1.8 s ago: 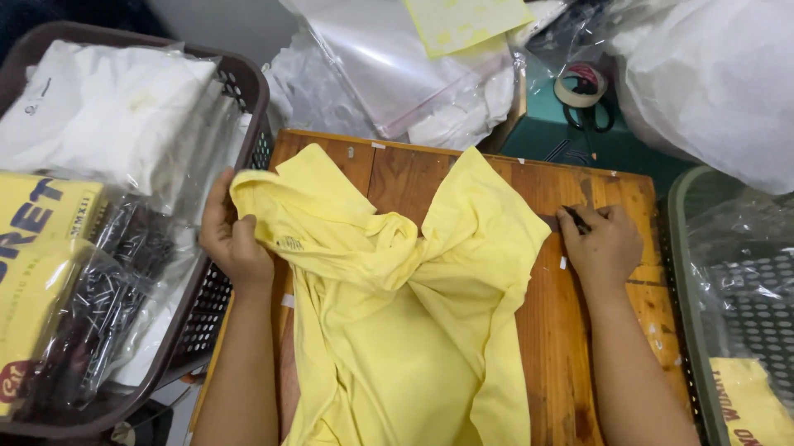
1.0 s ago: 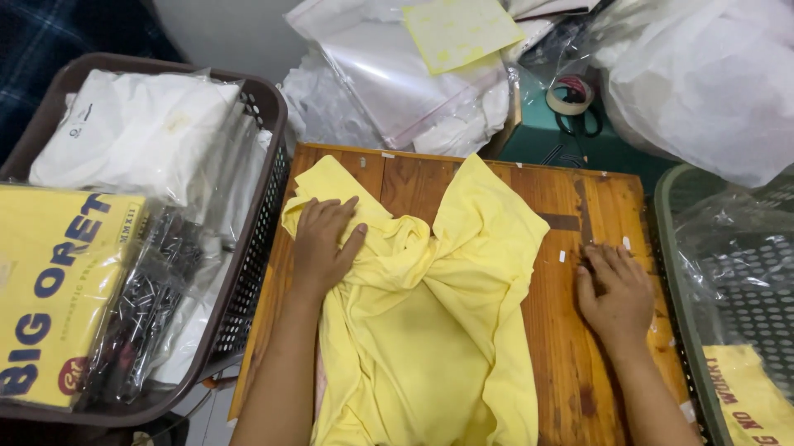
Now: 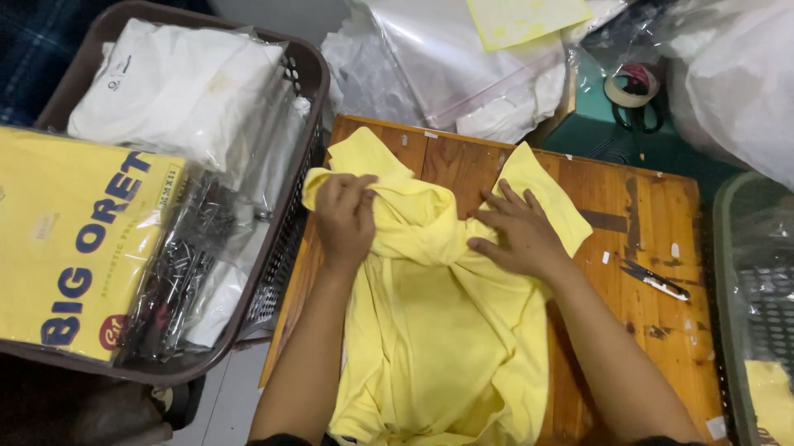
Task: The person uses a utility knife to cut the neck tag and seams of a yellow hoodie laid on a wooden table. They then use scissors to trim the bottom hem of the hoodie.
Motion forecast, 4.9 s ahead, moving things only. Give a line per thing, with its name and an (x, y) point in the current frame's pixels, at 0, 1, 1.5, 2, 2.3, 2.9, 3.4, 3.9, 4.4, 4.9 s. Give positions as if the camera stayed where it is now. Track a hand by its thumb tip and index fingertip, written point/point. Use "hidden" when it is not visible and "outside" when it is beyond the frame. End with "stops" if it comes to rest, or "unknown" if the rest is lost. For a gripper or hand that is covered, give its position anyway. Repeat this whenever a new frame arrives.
yellow shirt: (440, 304) (424, 278) (424, 280) (435, 242) (435, 244) (440, 246) (437, 242) (440, 258) (444, 282) (441, 269)
left hand: (368, 191)/(375, 181) (390, 399)/(384, 359) (297, 354)/(303, 358) (398, 309)/(409, 282) (418, 304)/(427, 285) (381, 387)/(384, 378) (403, 306)/(410, 293) (394, 418)/(390, 398) (427, 434)/(414, 413) (390, 374)/(387, 374)
right hand: (471, 238)/(477, 211) (507, 403)/(508, 393) (625, 286)/(620, 288) (520, 331)/(502, 310) (520, 333)/(512, 316) (583, 358)/(584, 354) (561, 336)/(552, 324) (631, 369)/(627, 372) (558, 408)/(560, 400) (576, 337)/(566, 329)

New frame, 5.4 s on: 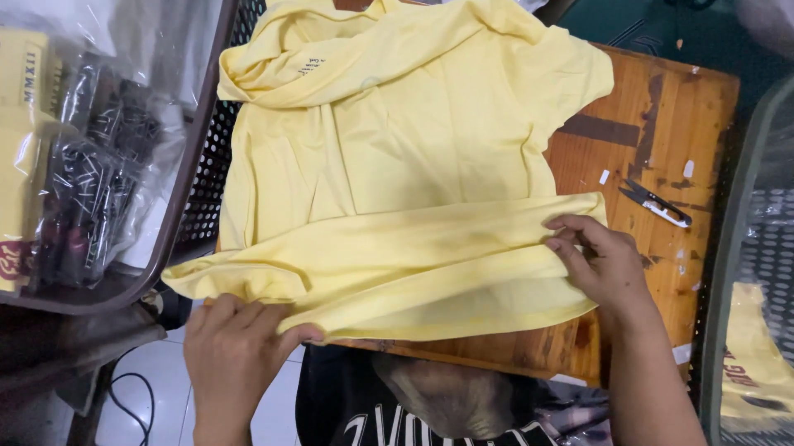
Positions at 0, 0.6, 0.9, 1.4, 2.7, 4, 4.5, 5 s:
yellow shirt: (397, 173) (400, 172) (391, 179) (386, 191) (381, 188) (387, 183) (396, 178) (406, 184)
left hand: (319, 321)/(279, 320) (242, 322)/(193, 277) (223, 331)/(169, 300) (219, 372)/(189, 322) (180, 346)/(212, 315) (134, 325)/(108, 293) (347, 268)/(354, 243) (465, 279)/(458, 271)
right hand: (553, 242)/(552, 228) (557, 242)/(555, 224) (574, 224)/(575, 215) (585, 213)/(588, 210) (591, 209)/(594, 206) (567, 256)/(561, 212) (579, 253)/(567, 222) (613, 286)/(608, 279)

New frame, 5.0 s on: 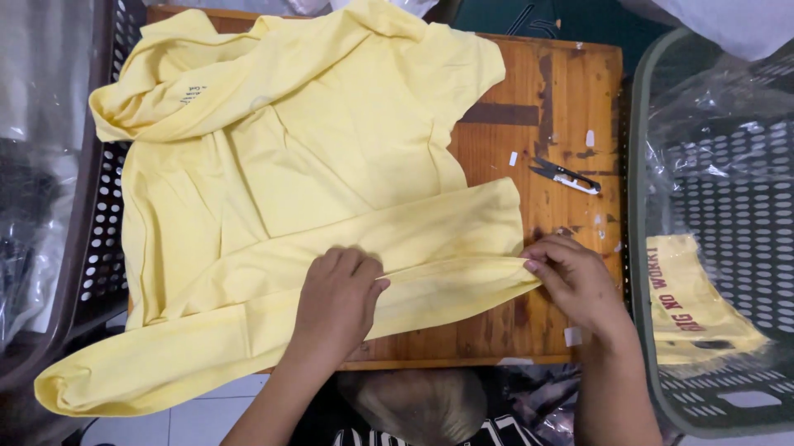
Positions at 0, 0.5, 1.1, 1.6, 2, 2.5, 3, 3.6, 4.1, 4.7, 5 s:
yellow shirt: (310, 198) (296, 186) (298, 167) (293, 169) (285, 171) (286, 183) (295, 179) (313, 161) (317, 146) (317, 152) (316, 145)
left hand: (384, 282)/(378, 275) (332, 224)/(335, 229) (382, 225)/(400, 201) (363, 205)/(380, 160) (362, 217)/(383, 158) (362, 191)/(381, 179) (372, 203)/(333, 205) (407, 142)/(422, 153) (404, 160)/(423, 179) (374, 138)/(402, 148) (366, 130)/(392, 139)
right hand: (529, 263)/(524, 258) (523, 145)/(508, 142) (457, 133)/(457, 125) (440, 360)/(429, 353) unknown

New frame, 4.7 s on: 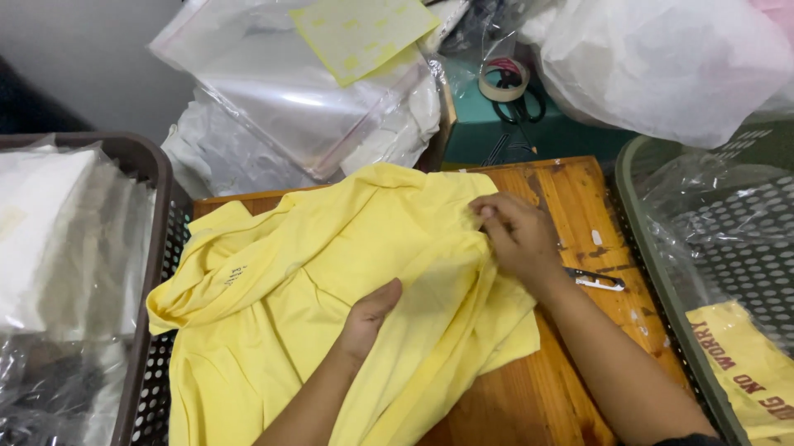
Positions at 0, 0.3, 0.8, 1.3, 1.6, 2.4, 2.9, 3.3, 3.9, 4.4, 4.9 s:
yellow shirt: (347, 310) (344, 299) (341, 288) (338, 295) (341, 285) (331, 287) (333, 287) (332, 288) (333, 288) (337, 284) (327, 302)
roll of masking tape: (502, 79) (502, 79) (504, 79) (551, 193) (548, 193) (548, 193) (548, 193) (543, 186) (546, 195) stops
large black scissors: (519, 108) (519, 108) (519, 108) (519, 108) (519, 108) (519, 108) (519, 108) (519, 108) (519, 108) (500, 93) (519, 130)
dark green pencil: (527, 136) (527, 136) (527, 136) (527, 136) (537, 150) (567, 189) (548, 192) (551, 209) stops
left hand: (397, 285)/(424, 287) (389, 277)/(413, 278) (399, 275)/(430, 275) (409, 283)/(438, 283) (406, 284)/(433, 284) (415, 281)/(444, 284) (414, 282)/(441, 285) (414, 281)/(441, 285) (415, 283)/(442, 284) (407, 278)/(441, 277) (408, 278)/(442, 279)
right hand: (487, 211)/(472, 209) (545, 127)/(530, 102) (509, 96)/(510, 87) (554, 221)/(553, 221) (530, 111)/(530, 120) (594, 215)/(590, 202) (548, 206)/(567, 188) (530, 209)/(555, 154) (522, 209)/(560, 150) (507, 102)/(507, 90) (523, 143)/(520, 108)

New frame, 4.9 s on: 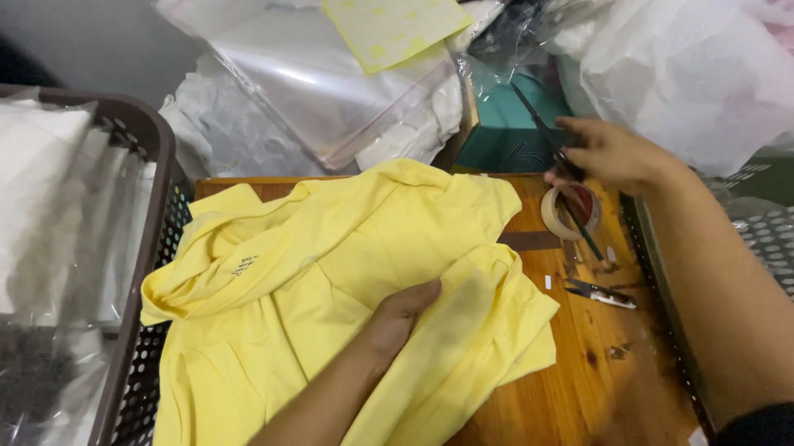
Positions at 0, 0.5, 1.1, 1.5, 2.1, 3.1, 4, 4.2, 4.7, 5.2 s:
yellow shirt: (347, 304) (336, 316) (328, 354) (326, 349) stops
large black scissors: (555, 142) (545, 302) (496, 361) (483, 354) (476, 347) (472, 346) (473, 344) (473, 343) (473, 344) (480, 343)
left hand: (440, 285)/(471, 288) (476, 319)/(492, 307) (418, 386)/(433, 381) (423, 380)/(439, 371) (423, 366)/(428, 385) (426, 394)/(442, 362) (425, 394)/(440, 368) stops
right hand: (563, 156)/(558, 121) (539, 303)/(535, 266) (493, 377)/(485, 327) (496, 356)/(483, 325) (489, 350)/(479, 320) (489, 342)/(480, 320) (483, 326)/(484, 321) (486, 338)/(480, 318) (484, 335)/(482, 318) (488, 347)/(491, 315)

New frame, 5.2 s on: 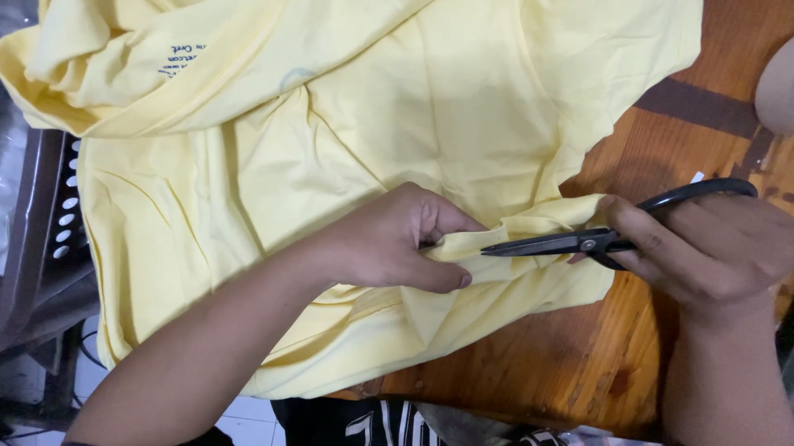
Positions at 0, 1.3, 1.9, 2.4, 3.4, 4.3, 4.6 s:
large black scissors: (588, 244) (597, 242) (598, 245) (580, 243) (575, 243) stops
left hand: (467, 281)/(504, 256) (490, 267)/(502, 264) (488, 241)/(499, 244) (497, 239)/(422, 248) (495, 231)/(416, 243) stops
right hand: (584, 247)/(609, 204) (578, 259)/(612, 206) (556, 261)/(611, 204) (550, 264)/(593, 205) (579, 266)/(590, 208) (545, 273)/(591, 210) (559, 265)/(590, 210)

